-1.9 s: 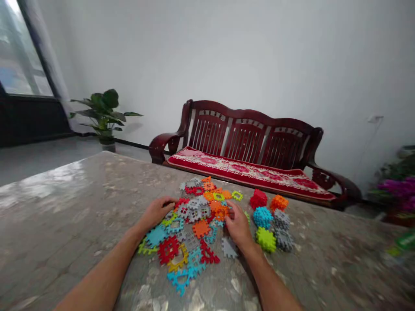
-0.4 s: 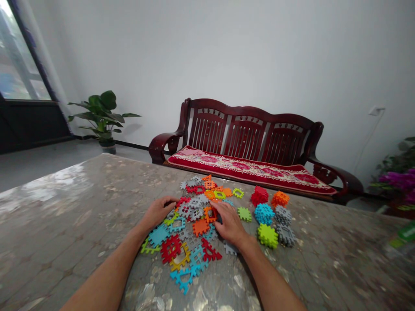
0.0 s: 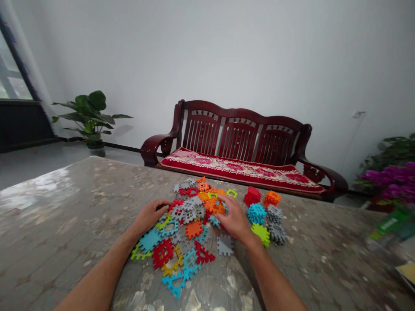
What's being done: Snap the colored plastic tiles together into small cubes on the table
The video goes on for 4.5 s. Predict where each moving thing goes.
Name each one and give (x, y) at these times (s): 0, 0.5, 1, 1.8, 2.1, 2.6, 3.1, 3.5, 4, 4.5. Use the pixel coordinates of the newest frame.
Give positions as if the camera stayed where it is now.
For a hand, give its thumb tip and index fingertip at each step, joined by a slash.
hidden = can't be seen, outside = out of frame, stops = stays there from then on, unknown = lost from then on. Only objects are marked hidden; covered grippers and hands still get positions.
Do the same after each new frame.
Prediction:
orange open-frame tile: (215, 206) (274, 190) (274, 194) stops
gray window tile: hidden hidden hidden hidden hidden (188, 205) (188, 205) (184, 207) (171, 203) (169, 207)
left hand: (170, 207)/(173, 205) (171, 206)/(173, 205) (171, 206)/(173, 205) (170, 206)/(173, 205) (169, 207)/(174, 205) (171, 207)/(176, 204) (175, 215)/(179, 204) (177, 218)/(180, 210) (169, 201)/(170, 207) (166, 198)/(167, 205)
right hand: (220, 213)/(216, 197) (273, 196)/(275, 185) (276, 199)/(278, 187) (242, 210)/(240, 195) (221, 221)/(219, 203) (222, 220)/(219, 208) (221, 221)/(217, 210) (220, 223)/(215, 214) stops

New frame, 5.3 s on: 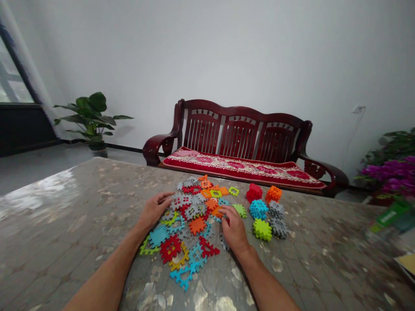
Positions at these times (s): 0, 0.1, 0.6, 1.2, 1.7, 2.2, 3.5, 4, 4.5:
gray window tile: (180, 200) (180, 201) (189, 208) (197, 212) (223, 200) (278, 205) (277, 206) stops
left hand: (174, 198)/(174, 195) (175, 199)/(176, 194) (184, 206)/(187, 199) (194, 211)/(197, 200) (179, 194)/(183, 191) (164, 197)/(167, 196) (166, 199)/(168, 198) (167, 200)/(170, 199) (177, 208)/(180, 204)
right hand: (225, 219)/(216, 211) (225, 219)/(217, 211) (206, 224)/(201, 207) (203, 222)/(199, 205) (226, 207)/(227, 191) (279, 207)/(286, 199) (278, 207)/(285, 199) (260, 196)/(258, 190) (206, 215)/(199, 206)

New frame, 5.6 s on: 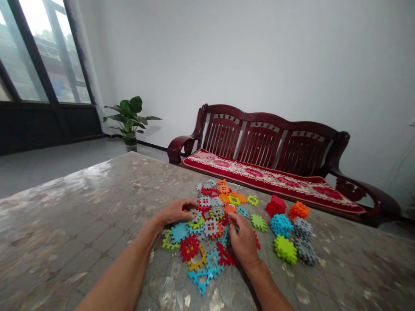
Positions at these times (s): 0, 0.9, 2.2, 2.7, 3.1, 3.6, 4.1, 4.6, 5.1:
gray window tile: (211, 227) (212, 227) (220, 223) (221, 222) (224, 220) (298, 212) (303, 225) stops
gray window tile: (195, 215) (197, 209) (219, 219) (220, 218) (223, 217) (298, 210) (303, 223) stops
left hand: (194, 219)/(199, 208) (193, 219)/(202, 201) (213, 226)/(219, 217) (213, 224)/(217, 219) (215, 223)/(218, 219) (182, 193)/(183, 191) (184, 198)/(186, 197) stops
right hand: (233, 226)/(227, 215) (219, 234)/(216, 212) (223, 228)/(222, 211) (224, 229)/(222, 211) (225, 229)/(224, 209) (294, 215)/(305, 203) (304, 227)/(313, 214) (266, 229)/(261, 216) (227, 240)/(221, 227)

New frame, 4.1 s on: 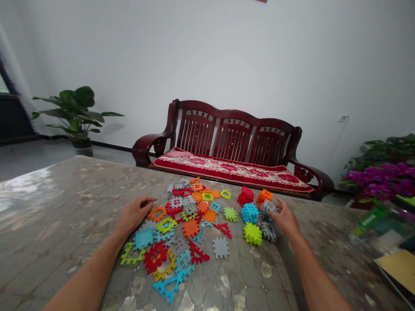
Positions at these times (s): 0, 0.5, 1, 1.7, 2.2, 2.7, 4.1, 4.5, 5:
gray window tile: (191, 210) (191, 210) (191, 210) (183, 211) (186, 213) (197, 215) (194, 222) stops
right hand: (269, 211)/(275, 198) (235, 220)/(231, 209) (199, 238)/(193, 226) (190, 218)/(179, 211) (193, 220)/(186, 220) (203, 208)/(199, 207) (196, 202)/(195, 191) (193, 207)/(189, 197) (187, 207)/(186, 195)

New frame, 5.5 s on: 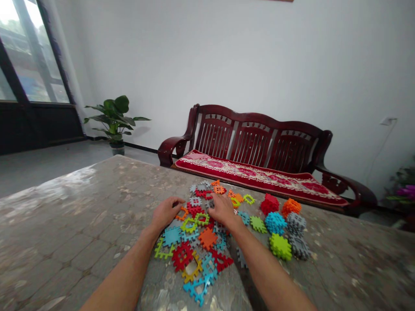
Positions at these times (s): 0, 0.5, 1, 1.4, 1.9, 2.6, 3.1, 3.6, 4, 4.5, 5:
gray window tile: (220, 228) (220, 228) (221, 227) (221, 227) (222, 223) (299, 227) (300, 243) stops
gray window tile: (211, 204) (225, 209) (221, 224) (221, 224) (222, 221) (299, 225) (299, 240) stops
pile of colorful plastic tiles: (200, 237) (200, 237) (200, 237) (200, 237) (200, 237) (200, 237) (200, 237) (200, 237) (200, 237) (200, 229) (199, 224)
left hand: (180, 205)/(184, 203) (180, 205)/(183, 203) (180, 205)/(184, 203) (180, 205)/(183, 203) (180, 205)/(183, 203) (181, 204)/(183, 203) (181, 205)/(183, 203) (188, 202)/(185, 198) (195, 253)/(202, 212) (194, 274)/(203, 233) (184, 214)/(188, 202)
right hand: (211, 209)/(210, 197) (226, 217)/(230, 200) (228, 229)/(225, 208) (228, 235)/(220, 211) (229, 231)/(224, 210) (301, 238)/(307, 218) (307, 249)/(307, 226) (260, 268)/(253, 232) (230, 275)/(233, 232) (218, 258)/(221, 229) (230, 215)/(229, 205)

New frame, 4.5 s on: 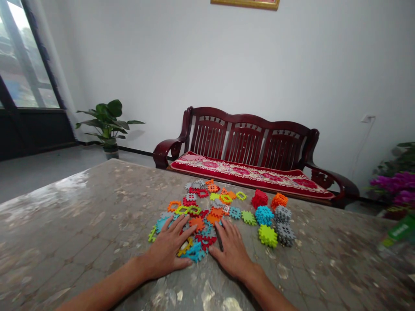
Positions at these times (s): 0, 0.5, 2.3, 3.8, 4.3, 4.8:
pile of colorful plastic tiles: (195, 224) (193, 220) (192, 224) (189, 227) stops
left hand: (189, 264)/(197, 227) (179, 211)/(182, 200) (170, 202)/(172, 197) (167, 197)/(172, 199) (171, 201)/(175, 200) (171, 202)/(175, 200)
right hand: (212, 249)/(214, 223) (222, 211)/(222, 201) (222, 191)/(222, 191) (219, 227)/(217, 215) (215, 231)/(211, 222) (219, 231)/(213, 224)

